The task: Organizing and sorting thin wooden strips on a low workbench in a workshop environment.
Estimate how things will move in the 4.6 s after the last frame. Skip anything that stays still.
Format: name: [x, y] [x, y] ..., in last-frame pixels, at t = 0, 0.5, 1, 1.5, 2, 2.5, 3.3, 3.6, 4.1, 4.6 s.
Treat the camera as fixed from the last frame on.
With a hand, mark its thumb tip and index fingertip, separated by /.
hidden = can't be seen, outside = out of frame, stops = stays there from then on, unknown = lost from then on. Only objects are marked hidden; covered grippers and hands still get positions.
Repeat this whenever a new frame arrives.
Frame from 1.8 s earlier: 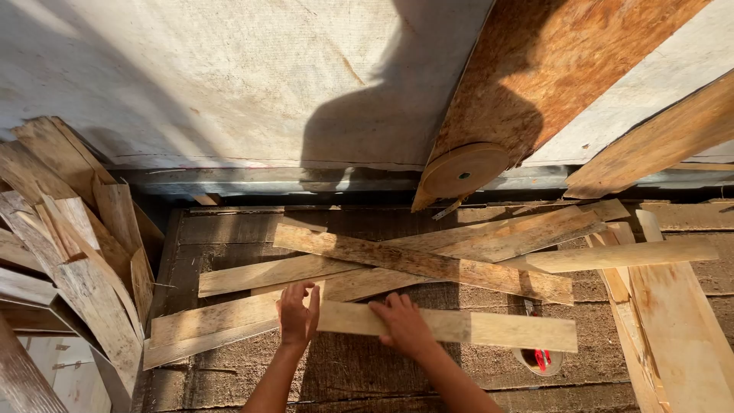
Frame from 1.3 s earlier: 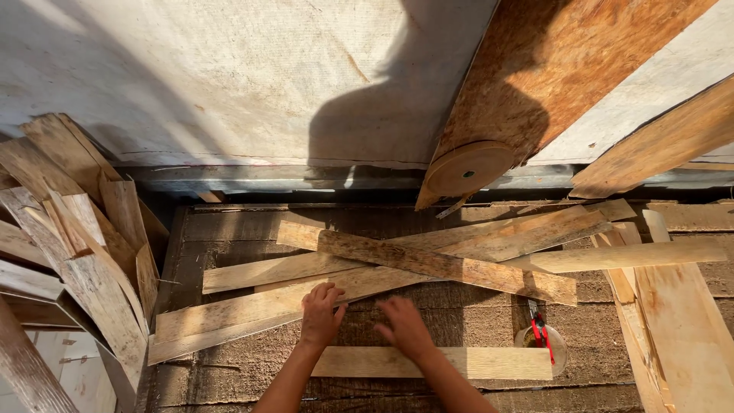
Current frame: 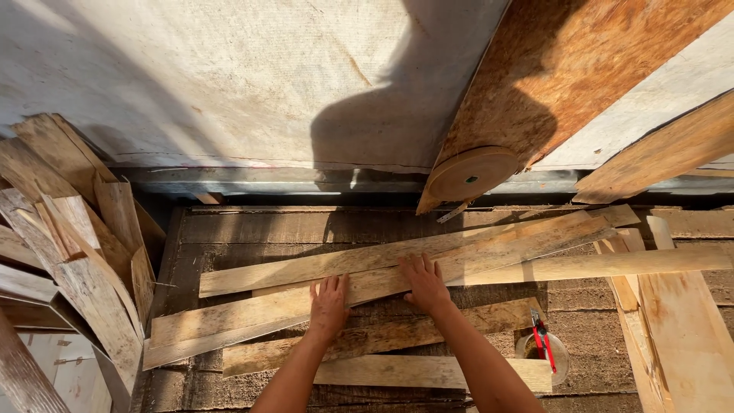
long tan wooden strip: [413, 249] [413, 249] [413, 249] [413, 249] [418, 249] [419, 242] [411, 221] [407, 218] stops
long wooden strip with dark stained end: [388, 281] [399, 286] [410, 323] [411, 322] [423, 325] stops
long wooden strip with a knot: [384, 293] [394, 302] [401, 334] [402, 333] hidden hidden hidden hidden hidden hidden
left hand: [346, 311]/[345, 270] [347, 323]/[347, 287] [350, 350]/[354, 309] [372, 334]/[357, 303] [358, 279]/[352, 258] [353, 269]/[351, 250] [331, 245]/[337, 218] [338, 237]/[332, 216] [352, 243]/[342, 223] [360, 245]/[346, 222]
right hand: [405, 294]/[400, 256] [419, 306]/[413, 274] [427, 341]/[424, 304] [415, 285]/[422, 269] [424, 266]/[421, 239] [425, 261]/[418, 234] [403, 236]/[401, 215] [398, 231]/[396, 216] [394, 232]/[393, 216] [400, 244]/[407, 224]

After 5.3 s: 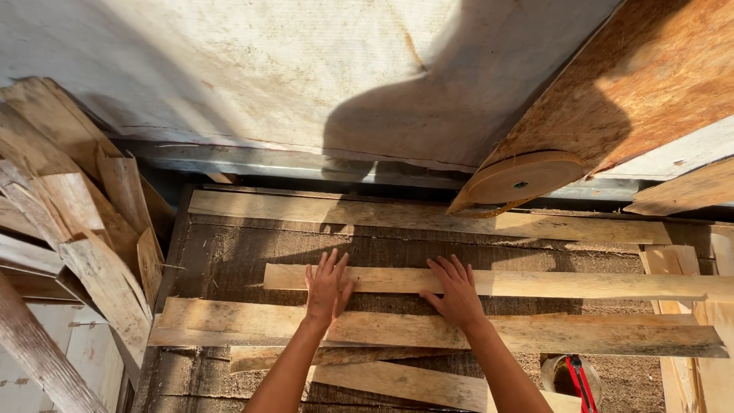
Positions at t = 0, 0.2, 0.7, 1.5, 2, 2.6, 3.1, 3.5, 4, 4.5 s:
long pale wooden strip: [510, 283] [516, 284] [498, 288] outside outside outside outside outside outside outside
left hand: [353, 281]/[344, 254] [355, 296]/[347, 264] [370, 312]/[356, 270] outside/[317, 406] outside outside outside outside outside outside
right hand: [423, 288]/[430, 257] [437, 292]/[431, 264] [422, 303]/[415, 273] outside outside outside outside outside outside outside

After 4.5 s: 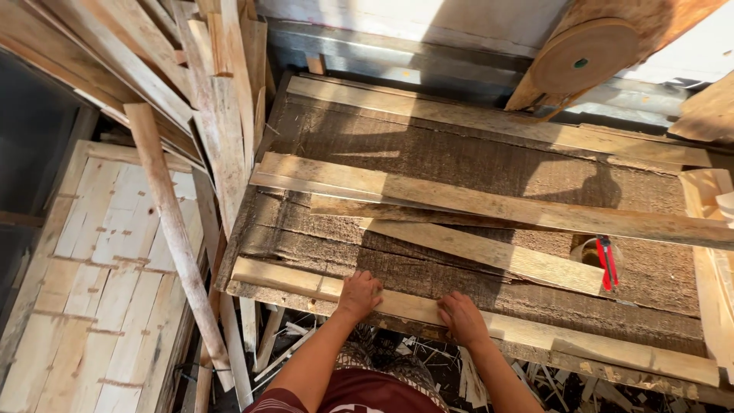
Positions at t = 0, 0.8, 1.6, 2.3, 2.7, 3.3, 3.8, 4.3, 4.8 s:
long pale wooden strip: [473, 320] [438, 325] [438, 325] [438, 325] [438, 325] [438, 325] [438, 325] [438, 325] hidden
long wooden strip with dark stained end: [487, 203] [487, 203] [457, 205] [500, 214] [550, 221] [594, 231] [673, 216] outside outside
left hand: [382, 301]/[379, 291] [389, 236]/[385, 223] [385, 211]/[388, 179] [433, 226]/[432, 192] [492, 239]/[489, 203] [532, 239]/[531, 203] [600, 229]/[600, 193] [690, 236]/[689, 201] [707, 232]/[710, 195]
right hand: [440, 310]/[441, 304] [430, 276]/[433, 277] [440, 229]/[459, 208] [502, 228]/[526, 203] [563, 243]/[584, 217] [606, 254]/[628, 234] [709, 255]/[728, 245] outside outside

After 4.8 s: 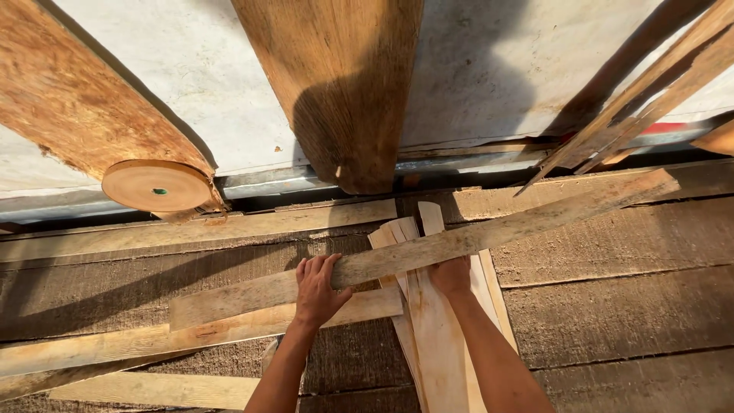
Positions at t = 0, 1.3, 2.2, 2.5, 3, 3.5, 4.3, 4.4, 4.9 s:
long wooden strip with dark stained end: [419, 252] [426, 213] [498, 186] [500, 182] [511, 182] [512, 177] [532, 173] [531, 171] [535, 176]
left hand: [349, 290]/[335, 255] [382, 239]/[371, 204] [376, 212]/[387, 184] [374, 210]/[384, 186] [359, 204]/[349, 188] [343, 205]/[321, 198] [391, 205]/[386, 197] [390, 203]/[388, 198] [400, 207]/[394, 199]
right hand: [426, 255]/[440, 238] [406, 238]/[410, 203] [421, 219]/[415, 187] [421, 219]/[429, 212] [412, 228]/[414, 227] [460, 201]/[459, 201] [470, 201]/[495, 200] [469, 197]/[498, 198] [461, 199]/[495, 197]

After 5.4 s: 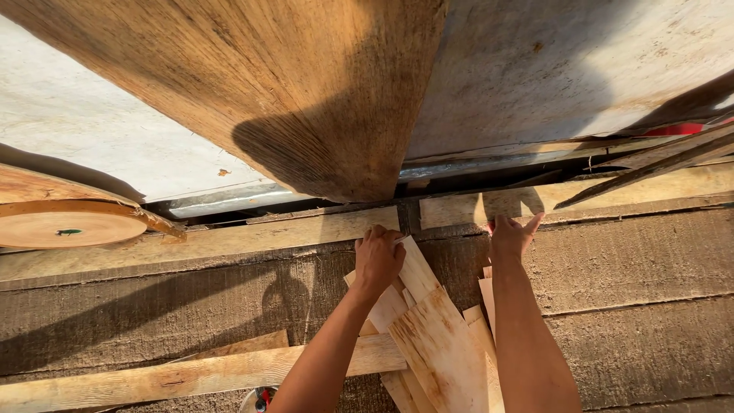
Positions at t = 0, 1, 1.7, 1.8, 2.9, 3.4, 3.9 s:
long wooden strip with dark stained end: [591, 195] [592, 207] [588, 195] [587, 195] [585, 194] [577, 180] [574, 175]
left hand: [400, 245]/[399, 234] [420, 253]/[422, 235] [409, 238]/[410, 219] [409, 239]/[408, 218] [385, 241]/[373, 213] [405, 234]/[399, 209] [399, 230]/[395, 220]
right hand: [499, 219]/[541, 213] [494, 229]/[527, 225] [512, 224]/[508, 224] [513, 225]/[508, 223] [488, 226]/[485, 229] [501, 200]/[513, 203] [497, 197]/[523, 199]

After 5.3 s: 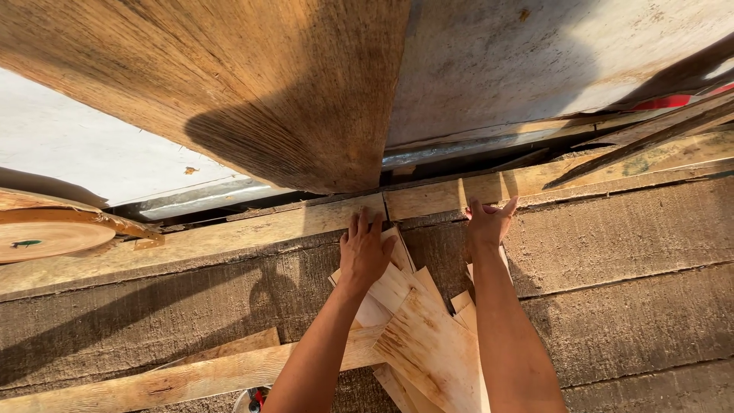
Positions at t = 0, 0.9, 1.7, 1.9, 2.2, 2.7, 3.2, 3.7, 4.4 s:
long wooden strip with dark stained end: [570, 178] outside stops
stack of short veneer pieces: [427, 337] [427, 337] [499, 369] [504, 364] [500, 367] [509, 385] [495, 360] [519, 373] [477, 319]
left hand: [393, 237]/[377, 212] [366, 280]/[358, 261] [383, 393]/[375, 364] [382, 397]/[374, 366] [370, 409]/[360, 378] outside/[385, 400] [478, 412]/[447, 377] outside/[485, 376] [459, 406]/[453, 370]
right hand: [472, 201]/[518, 197] [465, 302]/[476, 281] outside/[448, 398] outside/[460, 385] outside/[463, 382] [480, 384]/[502, 353] [524, 339]/[547, 326] [547, 358]/[558, 347] [534, 372]/[534, 329]

